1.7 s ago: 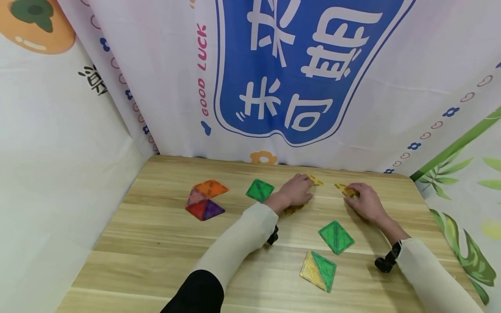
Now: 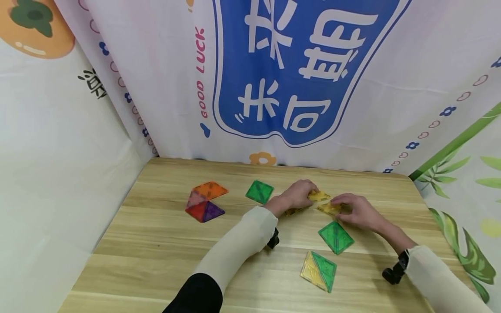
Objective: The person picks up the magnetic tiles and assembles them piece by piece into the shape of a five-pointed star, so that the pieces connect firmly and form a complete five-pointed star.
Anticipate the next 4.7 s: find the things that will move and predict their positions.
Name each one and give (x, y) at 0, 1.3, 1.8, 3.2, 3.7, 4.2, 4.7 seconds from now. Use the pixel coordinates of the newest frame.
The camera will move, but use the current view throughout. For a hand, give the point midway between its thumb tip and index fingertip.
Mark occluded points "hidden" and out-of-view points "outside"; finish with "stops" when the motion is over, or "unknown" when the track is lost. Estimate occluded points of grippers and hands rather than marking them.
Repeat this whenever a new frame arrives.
orange, pink, red and purple tile assembly: (205, 201) (205, 201) (205, 201) (207, 202) (211, 207) (228, 221) (251, 233)
left hand: (309, 196) (296, 190) (264, 188) (205, 191) (208, 198) (223, 211) (235, 224)
right hand: (326, 210) (307, 215) (276, 223) (205, 236) (213, 238) (237, 247) (263, 248)

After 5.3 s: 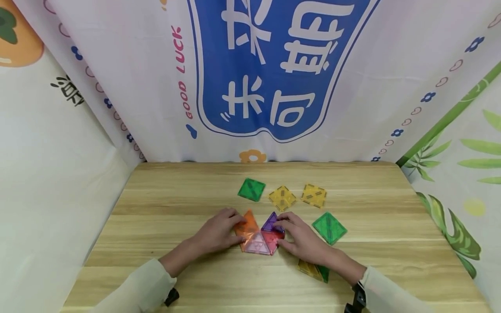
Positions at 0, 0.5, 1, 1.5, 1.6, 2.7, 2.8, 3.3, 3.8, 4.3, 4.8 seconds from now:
left hand: (240, 231) (244, 230) (243, 233) (240, 229) (239, 228) (248, 231) (248, 231) (250, 230) (252, 225) (248, 206) (240, 189)
right hand: (268, 233) (266, 231) (264, 233) (264, 231) (265, 230) (262, 230) (262, 229) (260, 230) (269, 227) (277, 214) (268, 195)

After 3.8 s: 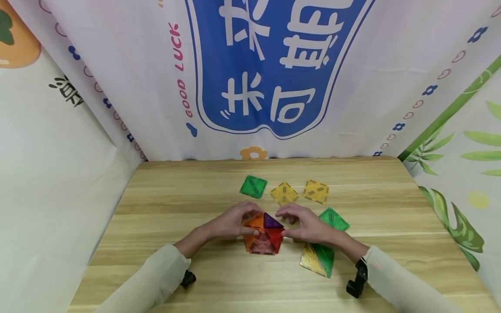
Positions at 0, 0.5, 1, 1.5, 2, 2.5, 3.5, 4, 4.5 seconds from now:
green magnetic tile pair: (253, 187) (253, 187) (254, 187) (253, 187) (251, 188) (252, 194) (252, 210) (252, 212) (252, 215)
left hand: (254, 223) (249, 203) (241, 187) (240, 186) (241, 186) (239, 192) (238, 209) (238, 213) (235, 209)
right hand: (271, 224) (279, 211) (269, 192) (254, 185) (248, 189) (249, 190) (251, 204) (250, 208) (258, 212)

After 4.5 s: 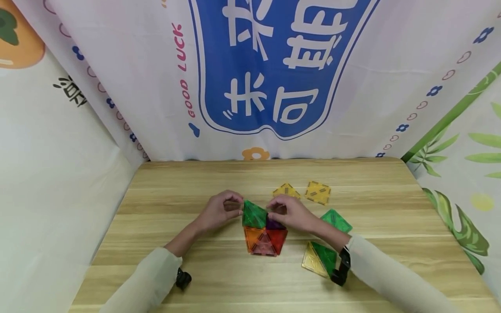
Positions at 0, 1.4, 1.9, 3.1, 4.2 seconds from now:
green magnetic tile pair: (254, 216) (251, 227) stops
yellow magnetic tile pair: (287, 191) (287, 191) (284, 195) (276, 198) (270, 210)
left hand: (237, 209) (247, 209) (262, 192) (261, 198) (255, 209)
right hand: (260, 213) (277, 210) (281, 197) (274, 196) (269, 206)

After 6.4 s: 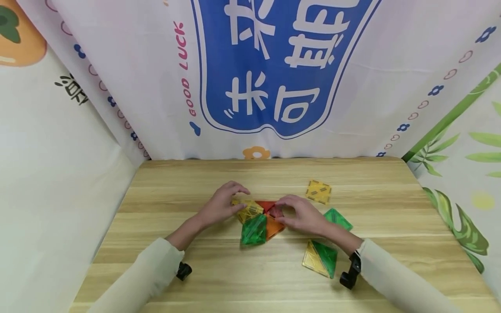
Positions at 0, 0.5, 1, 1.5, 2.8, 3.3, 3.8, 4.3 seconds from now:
yellow and green magnetic tile pair: (320, 258) (320, 258) (320, 258) (319, 257) (312, 246) (292, 216) (273, 197) (266, 194)
left hand: (242, 201) (281, 222) (299, 246) (304, 253) (295, 245) (275, 211) (257, 191) (250, 191)
right hand: (269, 213) (296, 227) (313, 246) (318, 256) (315, 243) (294, 216) (275, 197) (268, 192)

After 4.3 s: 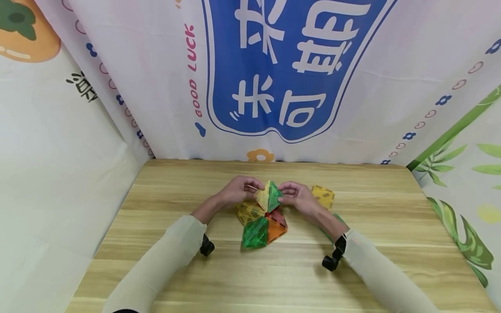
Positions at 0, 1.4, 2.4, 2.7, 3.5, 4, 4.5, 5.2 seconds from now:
orange, pink, red and purple tile assembly: (274, 223) (273, 223) (268, 209) stops
green magnetic tile pair: (255, 234) (255, 234) (275, 228) (271, 225) stops
yellow magnetic tile pair: (250, 213) (248, 214) (250, 224) stops
yellow and green magnetic tile pair: (268, 197) (266, 199) (245, 202) stops
green magnetic tile pair: (338, 225) (338, 225) (338, 225) (338, 225) (332, 228) (332, 229) (332, 230) (325, 235)
left hand: (253, 193) (262, 195) (236, 202) (247, 196) (307, 215) (320, 223) (321, 224) (314, 228)
right hand: (271, 195) (259, 224) (257, 210) (271, 207) (330, 222) (334, 230) (332, 231) (329, 234)

